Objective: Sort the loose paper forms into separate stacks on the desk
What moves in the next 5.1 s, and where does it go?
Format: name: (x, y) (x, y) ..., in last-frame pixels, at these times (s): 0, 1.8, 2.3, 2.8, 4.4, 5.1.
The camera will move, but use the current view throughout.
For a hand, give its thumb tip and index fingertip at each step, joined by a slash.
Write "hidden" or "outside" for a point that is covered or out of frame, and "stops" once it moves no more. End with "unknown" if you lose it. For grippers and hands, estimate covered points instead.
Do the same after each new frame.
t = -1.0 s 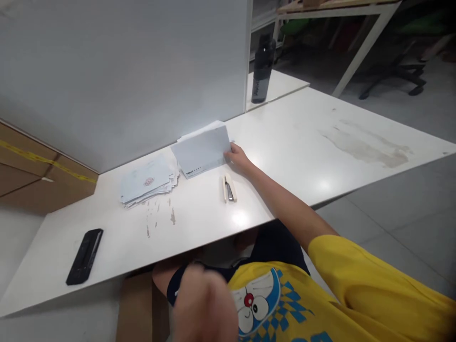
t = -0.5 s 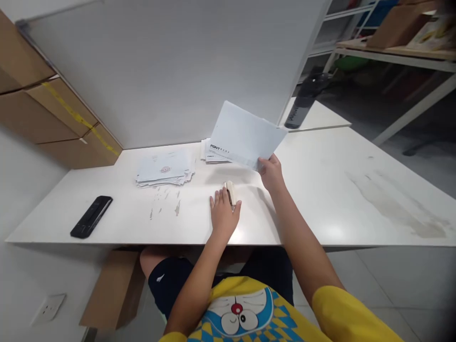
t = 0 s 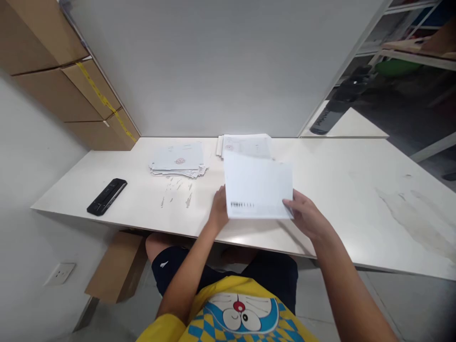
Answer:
pale blue form with black logo: (258, 187) hidden (246, 143) (252, 142) stops
paper form with red stamp: (178, 157) (178, 157) (178, 157) (181, 154) (239, 180) (244, 207)
left hand: (234, 194)/(233, 183) (240, 204)/(241, 186) (243, 207)/(241, 187) (190, 165)/(185, 155) (213, 182)/(215, 179) (219, 209)/(213, 202)

